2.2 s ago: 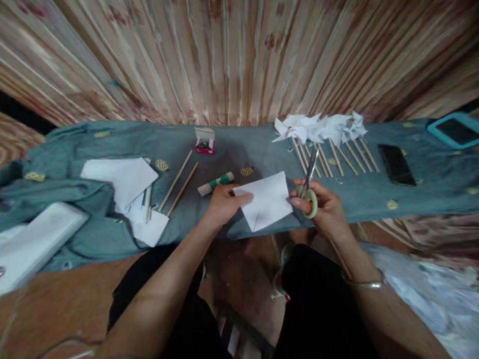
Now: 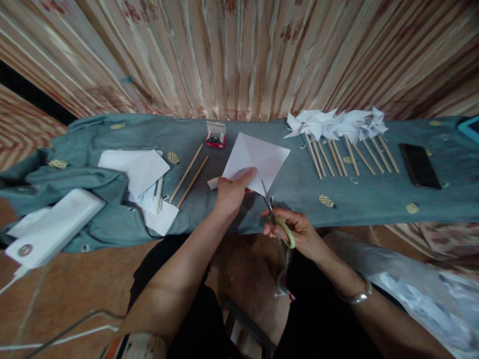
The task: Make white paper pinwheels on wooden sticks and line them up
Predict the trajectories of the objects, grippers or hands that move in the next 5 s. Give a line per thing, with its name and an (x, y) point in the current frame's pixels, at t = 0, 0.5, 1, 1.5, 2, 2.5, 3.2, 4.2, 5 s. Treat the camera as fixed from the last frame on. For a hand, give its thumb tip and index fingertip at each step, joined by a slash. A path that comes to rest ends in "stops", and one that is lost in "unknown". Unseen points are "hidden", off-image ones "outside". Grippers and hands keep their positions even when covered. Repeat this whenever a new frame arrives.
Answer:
left hand: (257, 171)/(252, 171) (258, 170)/(253, 171) (258, 171)/(252, 171) (258, 170)/(252, 170) (259, 172)/(255, 173) (261, 178)/(257, 179) stops

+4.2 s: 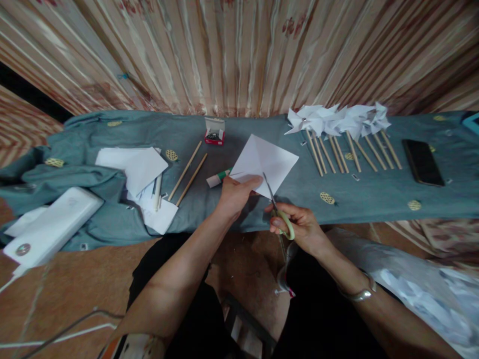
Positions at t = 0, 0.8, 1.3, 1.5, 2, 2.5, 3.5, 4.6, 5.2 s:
white paper square: (263, 165) (261, 165) (255, 165) (268, 178) (279, 189) (277, 177) (263, 159) stops
scissors with pale green handles: (276, 209) (274, 211) (306, 199) (317, 191) (315, 188) (311, 183) (287, 214) stops
left hand: (265, 178)/(258, 180) (262, 177)/(257, 178) (255, 177)/(251, 174) (265, 186)/(262, 179) (275, 191)/(272, 194) (269, 178)/(267, 182) (257, 161)/(252, 168) stops
right hand: (271, 222)/(265, 214) (270, 224)/(263, 215) (305, 209)/(290, 202) (313, 195)/(301, 189) (296, 198)/(300, 188) (292, 189)/(296, 185) (287, 223)/(272, 217) (284, 226)/(272, 217) (281, 227)/(274, 217)

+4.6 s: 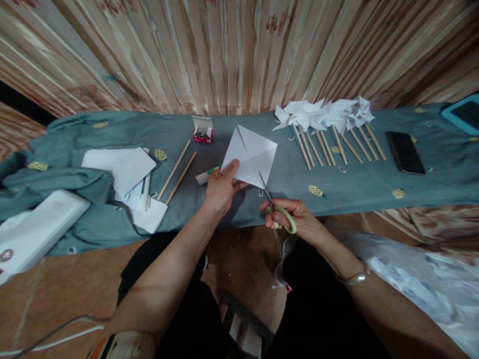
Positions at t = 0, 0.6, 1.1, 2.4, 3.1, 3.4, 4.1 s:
white paper square: (249, 156) (249, 156) (253, 158) (257, 162) (256, 161) (249, 155) (265, 187)
scissors with pale green handles: (272, 205) (272, 205) (273, 204) (274, 203) (274, 203) (273, 205) (307, 179)
left hand: (242, 159)/(242, 163) (242, 159)/(242, 163) (246, 161)/(244, 166) (251, 164)/(248, 169) (250, 164)/(247, 168) (243, 159)/(242, 163) (264, 189)/(259, 187)
right hand: (270, 217)/(260, 211) (267, 219)/(262, 211) (268, 217)/(262, 210) (269, 214)/(262, 209) (267, 213)/(263, 209) (270, 218)/(263, 214) (285, 187)/(288, 180)

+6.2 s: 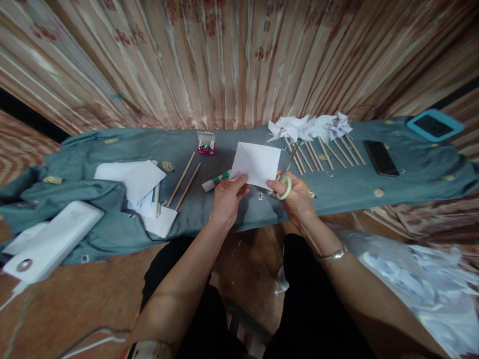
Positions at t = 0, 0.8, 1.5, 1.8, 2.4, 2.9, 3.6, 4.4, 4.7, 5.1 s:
white paper square: (256, 165) (240, 161) (251, 163) (252, 163) (251, 164) (251, 164) (251, 164) (256, 166) stops
scissors with pale green handles: (285, 177) (264, 208) (269, 204) stops
left hand: (252, 176)/(247, 180) (248, 171)/(242, 169) (258, 173)/(251, 174) (258, 174)/(251, 176) (257, 176)/(252, 176) (256, 177)/(252, 177) (256, 177)/(251, 176) (259, 180)/(254, 179) stops
right hand: (266, 184)/(274, 176) (259, 219)/(253, 215) (265, 214)/(258, 213) (263, 215)/(258, 213) (264, 215)/(260, 211) stops

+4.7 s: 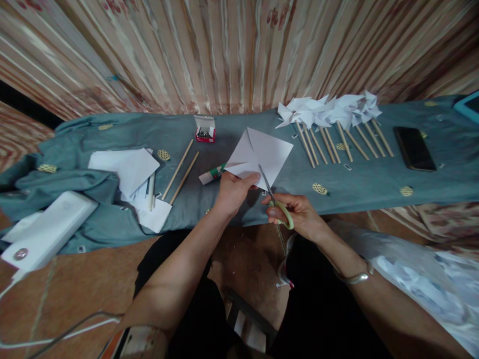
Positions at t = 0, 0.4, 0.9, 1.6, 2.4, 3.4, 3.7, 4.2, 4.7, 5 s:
white paper square: (259, 159) (258, 159) (259, 160) (258, 159) (271, 174) (264, 177) stops
scissors with pale green handles: (274, 200) (274, 200) (274, 200) (275, 202) (319, 179) (305, 179) (308, 177) (317, 180) stops
green and white glue stick: (213, 175) (213, 175) (213, 175) (213, 175) (213, 175) (214, 174) (219, 173) (264, 189) (299, 162) (298, 149)
white glue stick cap: (204, 178) (204, 178) (204, 178) (204, 178) (204, 178) (202, 180) (207, 180) (244, 196) (220, 175) (216, 176)
left hand: (262, 174)/(257, 174) (264, 175)/(258, 175) (264, 175)/(259, 174) (264, 175)/(259, 174) (272, 189)/(271, 188) (211, 181)/(210, 170) (217, 181)/(216, 172) (258, 202)/(258, 190) (226, 178)/(226, 159) (267, 204)/(269, 185)
right hand: (266, 214)/(263, 210) (266, 212)/(262, 209) (265, 212)/(262, 208) (263, 216)/(261, 209) (315, 184)/(326, 176) (308, 186)/(315, 173) (315, 183)/(317, 180) (266, 189)/(265, 189) (291, 165)/(292, 169) (294, 158)/(293, 166)

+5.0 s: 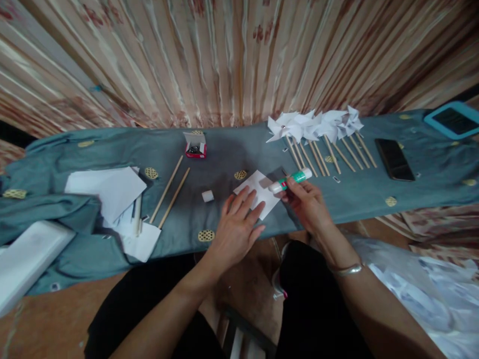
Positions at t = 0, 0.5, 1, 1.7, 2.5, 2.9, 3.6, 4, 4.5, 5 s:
green and white glue stick: (290, 181) (275, 181) (271, 183) (266, 182) (265, 185) (267, 185) (268, 181) (265, 181) (265, 184) (293, 171)
right hand: (286, 179)/(285, 186) (265, 188)/(269, 186) (262, 190)/(267, 186) (258, 190)/(263, 186) (257, 194)/(261, 188) (260, 194)/(263, 188) (260, 190)/(265, 186) (257, 190)/(261, 187) (258, 194)/(262, 188) (283, 175)/(286, 170)

